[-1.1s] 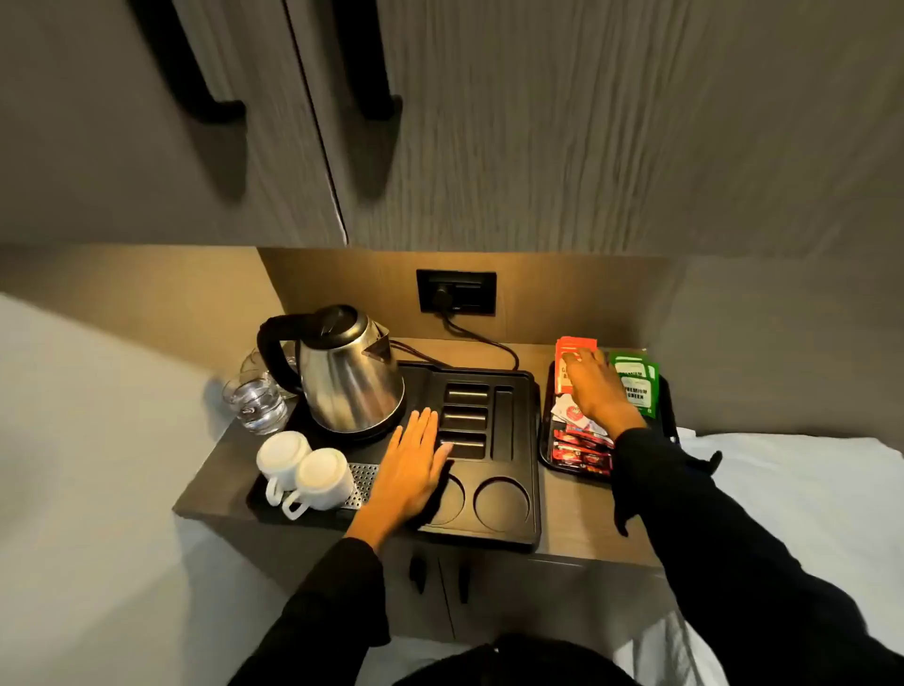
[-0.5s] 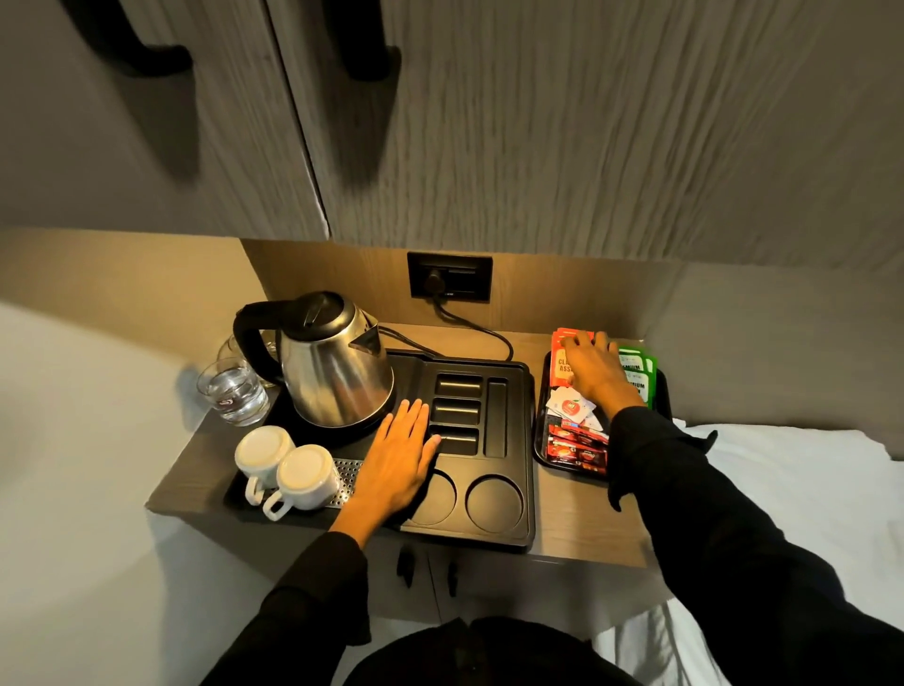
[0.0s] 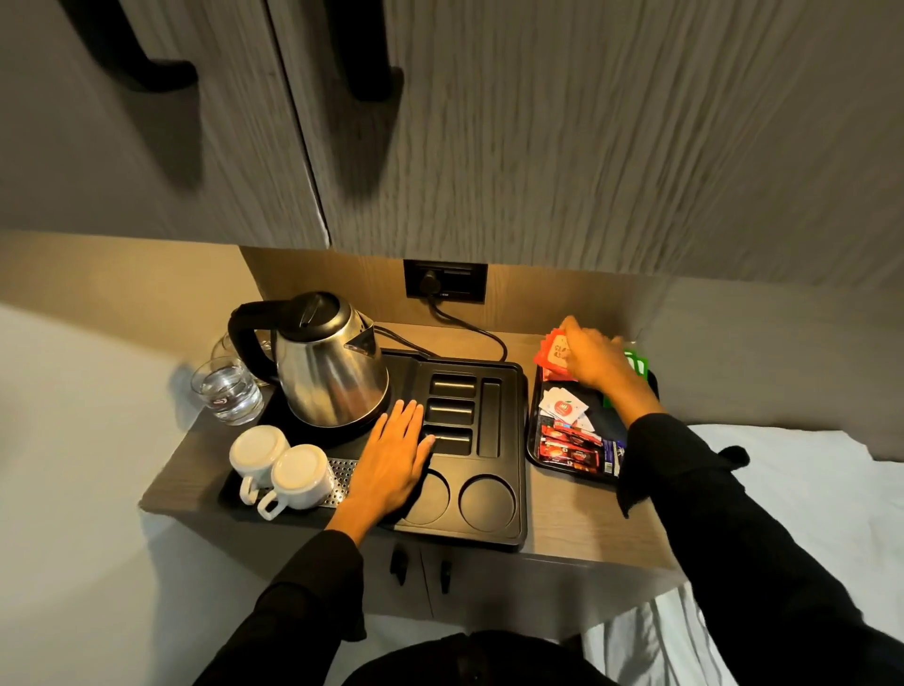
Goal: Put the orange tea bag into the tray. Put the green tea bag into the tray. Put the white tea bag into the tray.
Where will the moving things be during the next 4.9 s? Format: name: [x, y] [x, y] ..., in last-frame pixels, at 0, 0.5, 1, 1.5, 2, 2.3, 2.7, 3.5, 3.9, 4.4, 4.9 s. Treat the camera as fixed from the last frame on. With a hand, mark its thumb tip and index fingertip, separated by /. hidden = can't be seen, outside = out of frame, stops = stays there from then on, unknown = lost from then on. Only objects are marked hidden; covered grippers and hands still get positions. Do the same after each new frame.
orange tea bag: [557, 354] [490, 391] [501, 392] stops
green tea bag: [625, 388] [625, 388] [625, 388] [622, 385] [617, 382] [533, 408] [487, 417] [499, 429] stops
white sachet with red logo: [564, 406] [564, 406] [564, 406] [564, 406] [564, 406] [564, 406] [564, 406] [548, 376] [452, 379] stops
right hand: [565, 367]/[567, 334] [495, 396]/[523, 367] [622, 400]/[627, 359] [627, 398]/[625, 366] [622, 393]/[615, 364] [533, 414]/[548, 393] [479, 429]/[523, 401] [547, 387]/[557, 370] [455, 383]/[459, 370] [566, 428]/[562, 415] [568, 424]/[568, 418]

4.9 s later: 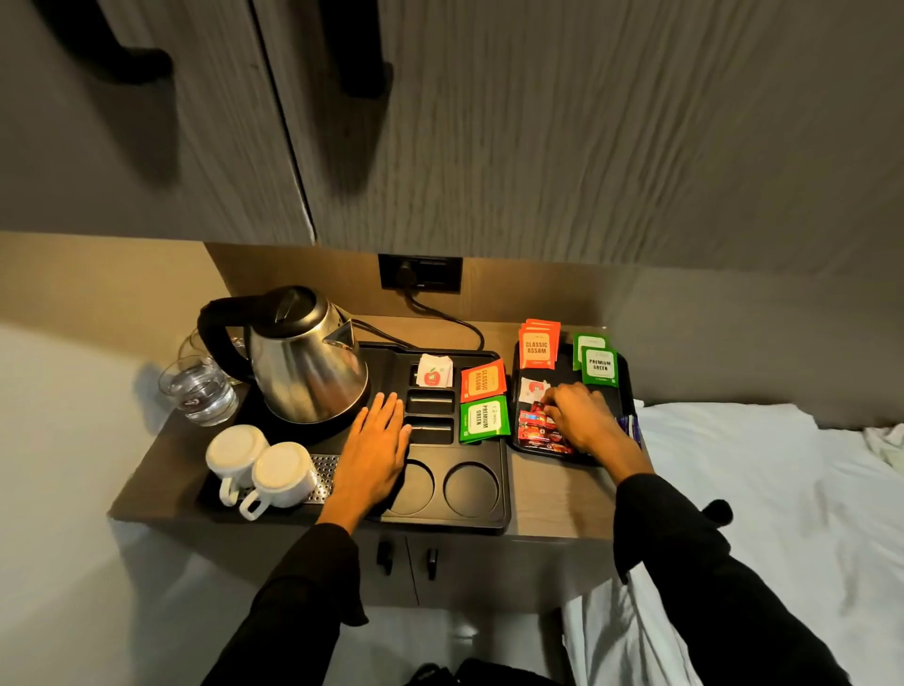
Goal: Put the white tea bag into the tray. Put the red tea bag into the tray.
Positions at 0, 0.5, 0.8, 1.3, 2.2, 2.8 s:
red sachet: [535, 420] [527, 411] [529, 411] [448, 358] [421, 400] [421, 400]
right hand: [546, 409]/[546, 403] [535, 417]/[532, 402] [534, 413]/[533, 395] [449, 368]/[448, 356] [584, 433]/[603, 425] [564, 420]/[579, 394]

